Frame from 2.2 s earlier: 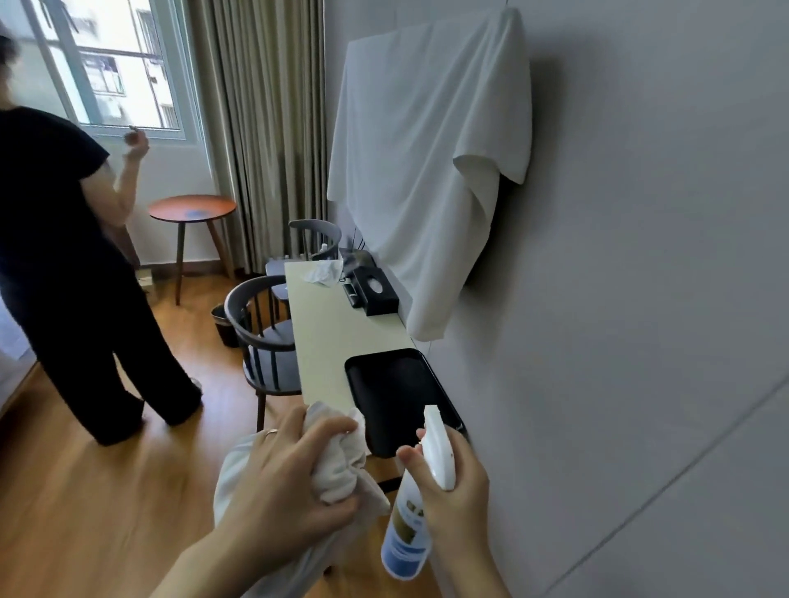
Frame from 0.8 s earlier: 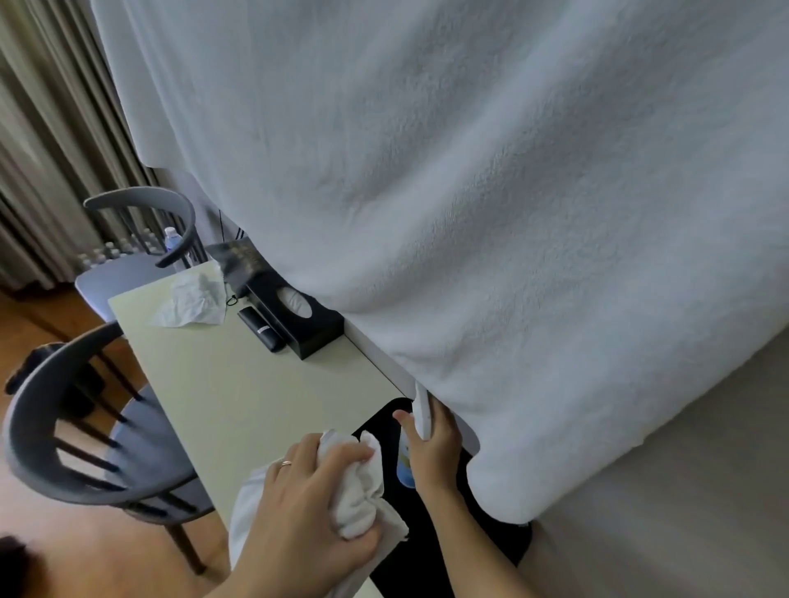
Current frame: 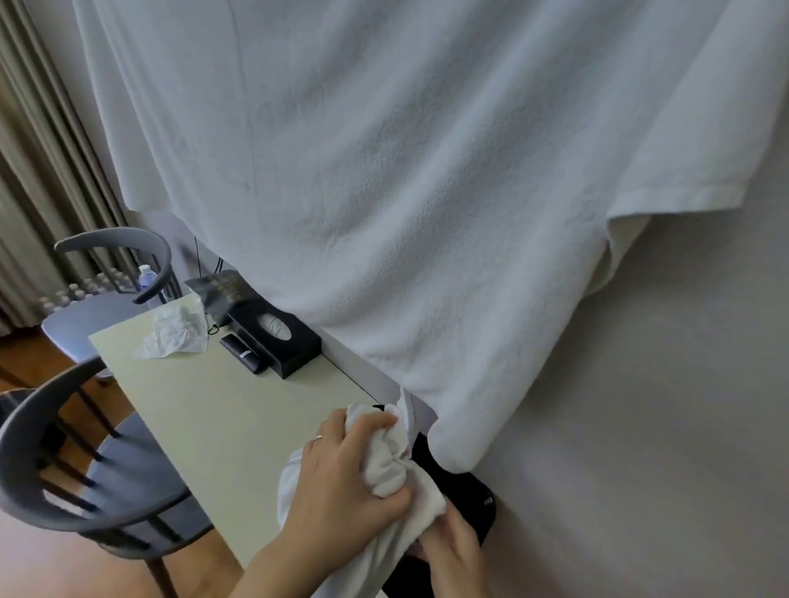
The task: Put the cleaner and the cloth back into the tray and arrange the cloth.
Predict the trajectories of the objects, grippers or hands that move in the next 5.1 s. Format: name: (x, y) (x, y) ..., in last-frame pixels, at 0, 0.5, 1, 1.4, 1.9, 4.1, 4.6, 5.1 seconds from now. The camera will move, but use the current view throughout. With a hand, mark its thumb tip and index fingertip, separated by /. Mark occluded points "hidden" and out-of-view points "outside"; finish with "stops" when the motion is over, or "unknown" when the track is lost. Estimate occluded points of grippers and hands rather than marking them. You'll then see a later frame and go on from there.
white cleaning cloth: (376, 493) outside outside outside outside (457, 507) (455, 511) (451, 510)
left hand: (414, 485)/(403, 422) outside/(497, 472) outside outside outside/(723, 575) unknown
right hand: (407, 504)/(390, 500) outside outside outside outside (486, 498)/(491, 477) (443, 541)/(458, 536) (446, 511)/(474, 511)

